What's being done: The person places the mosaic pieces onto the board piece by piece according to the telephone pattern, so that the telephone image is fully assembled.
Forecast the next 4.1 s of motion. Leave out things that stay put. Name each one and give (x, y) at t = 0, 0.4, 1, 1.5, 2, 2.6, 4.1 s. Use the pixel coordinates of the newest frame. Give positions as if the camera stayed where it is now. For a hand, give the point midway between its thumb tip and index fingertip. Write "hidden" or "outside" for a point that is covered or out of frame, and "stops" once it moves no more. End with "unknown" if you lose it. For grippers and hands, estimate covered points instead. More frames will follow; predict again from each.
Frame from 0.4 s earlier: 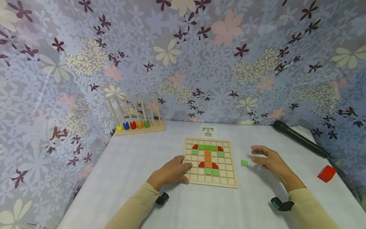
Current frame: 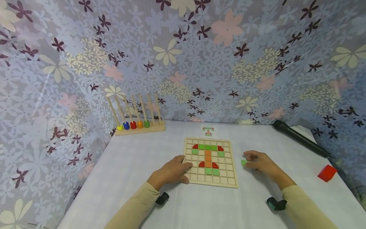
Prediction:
green square mosaic tile: (244, 163) (244, 164) (244, 159) (244, 151) (245, 146) (235, 146) (201, 170)
right hand: (247, 159) (246, 164) (245, 158) (247, 150) (247, 145) (238, 146) (206, 171)

